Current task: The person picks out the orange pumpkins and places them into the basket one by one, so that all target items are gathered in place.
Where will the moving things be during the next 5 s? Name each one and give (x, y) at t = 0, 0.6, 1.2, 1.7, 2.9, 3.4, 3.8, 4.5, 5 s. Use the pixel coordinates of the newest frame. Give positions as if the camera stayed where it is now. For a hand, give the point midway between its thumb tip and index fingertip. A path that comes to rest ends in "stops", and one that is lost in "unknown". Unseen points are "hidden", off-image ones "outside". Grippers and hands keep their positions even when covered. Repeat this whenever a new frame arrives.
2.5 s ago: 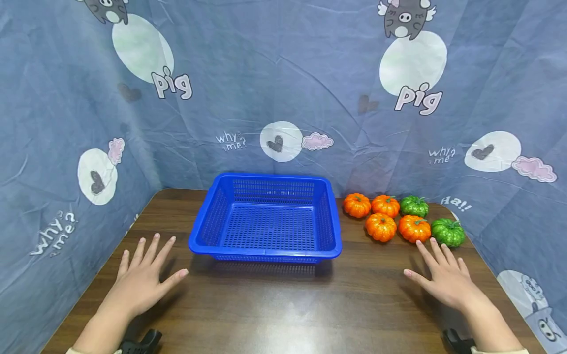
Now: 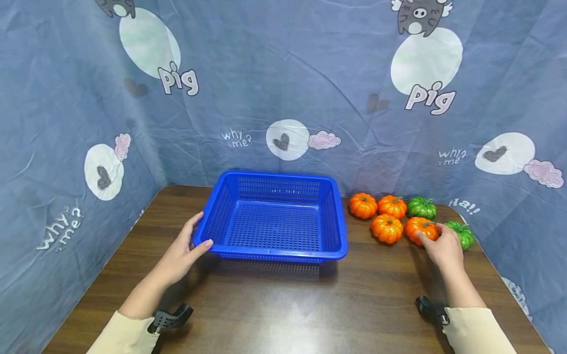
orange pumpkin: (421, 231) (421, 231) (420, 231) (419, 234) (414, 227) (403, 222) (391, 217) (357, 211) (333, 212)
right hand: (418, 228) (417, 229) (415, 229) (415, 231) (410, 222) (397, 218) (387, 213) (352, 207) (329, 208)

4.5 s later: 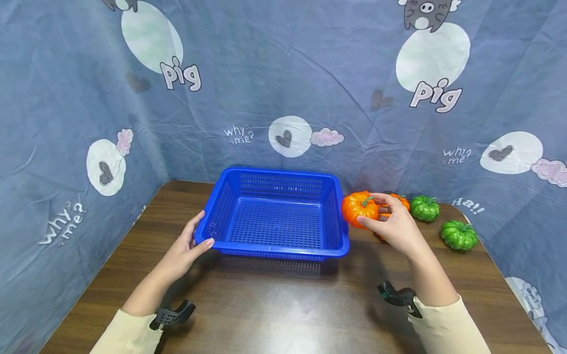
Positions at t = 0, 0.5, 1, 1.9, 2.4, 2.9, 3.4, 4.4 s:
orange pumpkin: (360, 209) (336, 210) (316, 209) (278, 206) (260, 207) (245, 212) (241, 218) (241, 228)
right hand: (355, 205) (331, 207) (311, 205) (273, 203) (256, 203) (240, 207) (234, 213) (235, 223)

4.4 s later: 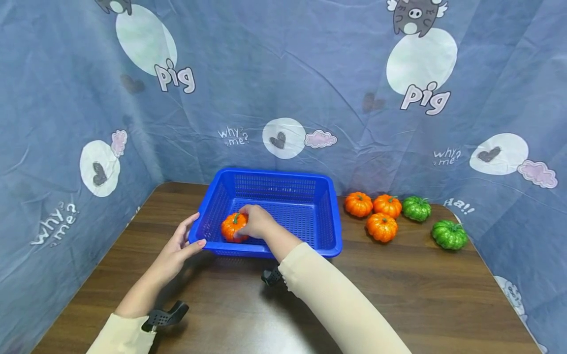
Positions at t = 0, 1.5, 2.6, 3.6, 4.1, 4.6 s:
right hand: (230, 223) (234, 211) (258, 211) (307, 210) (329, 211) (344, 212)

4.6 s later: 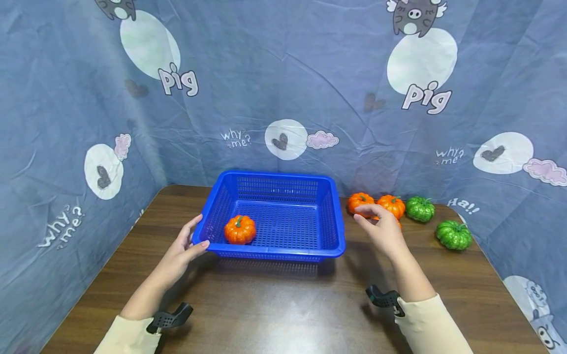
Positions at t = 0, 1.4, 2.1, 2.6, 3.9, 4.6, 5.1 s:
orange pumpkin: hidden (385, 228) (384, 228) (384, 228) (384, 228) (382, 224) (372, 216)
right hand: (347, 213) (381, 219) (380, 222) (378, 222) (377, 222) (374, 217) (365, 210)

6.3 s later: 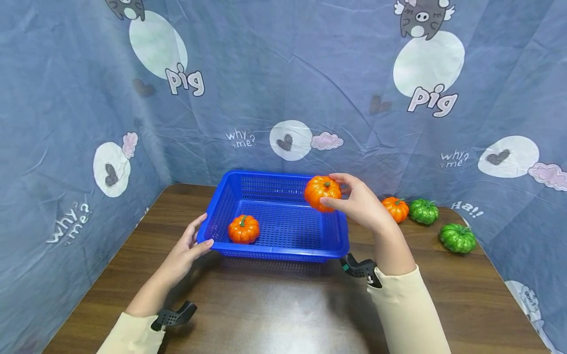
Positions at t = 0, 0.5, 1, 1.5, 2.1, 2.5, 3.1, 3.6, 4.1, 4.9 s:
orange pumpkin: (322, 194) (303, 191) (286, 190) (277, 194) (279, 202) (276, 207) (273, 209) stops
right hand: (316, 188) (295, 186) (278, 184) (269, 189) (270, 196) (267, 202) (267, 204) (266, 205) (265, 204) (272, 195)

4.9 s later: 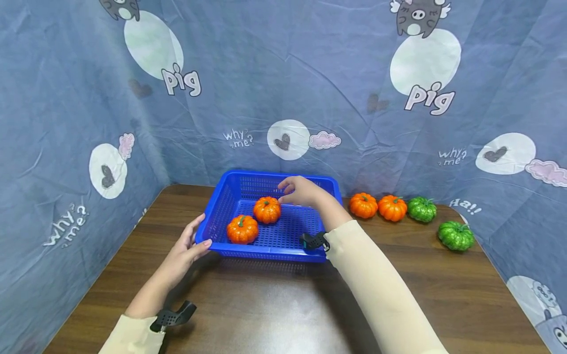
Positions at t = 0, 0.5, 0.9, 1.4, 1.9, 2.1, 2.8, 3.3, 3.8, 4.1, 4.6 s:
right hand: (270, 195) (278, 196) (290, 195) (306, 198) (319, 201) (325, 200) (342, 201) (355, 200) stops

